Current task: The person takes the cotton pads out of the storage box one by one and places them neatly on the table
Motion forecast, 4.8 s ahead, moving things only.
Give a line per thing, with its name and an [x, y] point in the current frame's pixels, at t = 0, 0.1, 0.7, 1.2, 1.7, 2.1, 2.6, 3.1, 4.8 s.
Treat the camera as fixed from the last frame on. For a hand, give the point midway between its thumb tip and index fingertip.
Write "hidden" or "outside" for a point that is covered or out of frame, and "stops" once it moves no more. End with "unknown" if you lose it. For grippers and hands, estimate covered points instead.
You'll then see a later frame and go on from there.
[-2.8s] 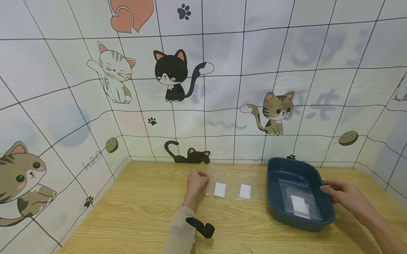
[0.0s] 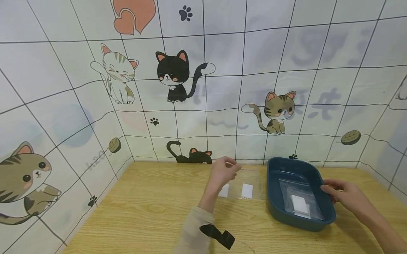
left hand: [241, 166] [243, 166] [254, 166] [265, 164] [276, 168] [282, 174] [289, 179] [291, 182] [291, 184]

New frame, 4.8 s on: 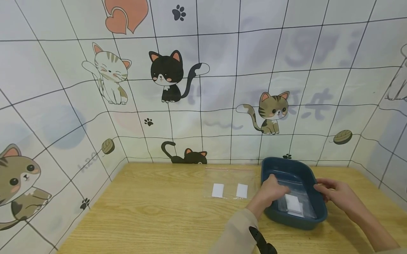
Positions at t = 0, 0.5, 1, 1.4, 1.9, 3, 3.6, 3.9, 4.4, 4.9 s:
clear zip bag with white cotton pad: [292, 200] [293, 198] [295, 196] [296, 195] [297, 192] [290, 186] [277, 183] [270, 181] [258, 177] [244, 172]

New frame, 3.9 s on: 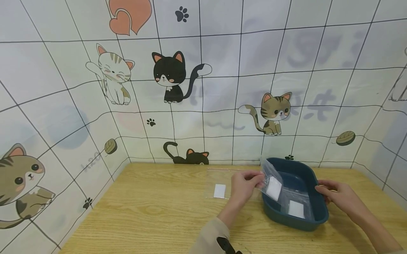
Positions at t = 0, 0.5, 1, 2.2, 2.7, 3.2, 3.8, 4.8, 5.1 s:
clear zip bag with white cotton pad: [272, 182] [260, 178] [246, 173] [219, 171] [209, 171] [201, 174] [195, 177] [192, 183] [193, 183]
left hand: [267, 176] [253, 170] [241, 166] [213, 164] [204, 166] [196, 168] [190, 172] [183, 180] [182, 182]

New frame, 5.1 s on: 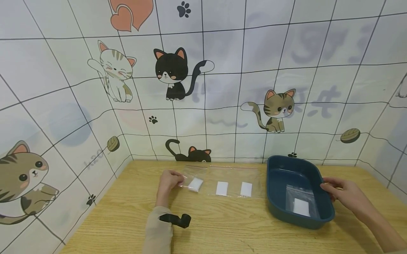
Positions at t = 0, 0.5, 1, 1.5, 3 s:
left hand: [184, 179] [184, 180] [185, 174] [198, 167] [253, 163]

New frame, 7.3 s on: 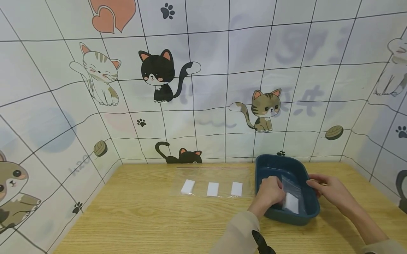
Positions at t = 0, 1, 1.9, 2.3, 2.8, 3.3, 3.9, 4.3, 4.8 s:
clear zip bag with white cotton pad: [291, 197] [289, 187] [273, 180] [262, 178] [245, 174] [230, 169] [217, 167] [206, 163] [192, 164]
left hand: [284, 194] [285, 180] [267, 174] [257, 171] [240, 167] [225, 162] [213, 161] [200, 158] [187, 159]

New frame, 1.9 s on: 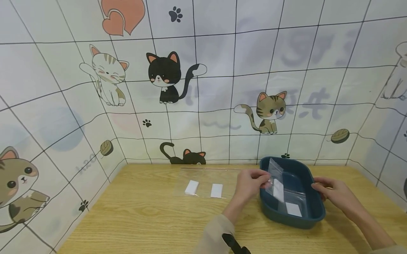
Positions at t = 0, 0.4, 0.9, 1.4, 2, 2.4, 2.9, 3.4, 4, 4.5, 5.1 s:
clear zip bag with white cotton pad: [277, 183] [266, 181] [250, 176] [234, 170] [221, 168] [210, 165] [196, 165] [188, 167] [178, 170] [172, 173] [166, 178]
left hand: [272, 176] [261, 174] [245, 169] [230, 164] [217, 163] [205, 159] [191, 160] [184, 162] [174, 164] [167, 167] [163, 171]

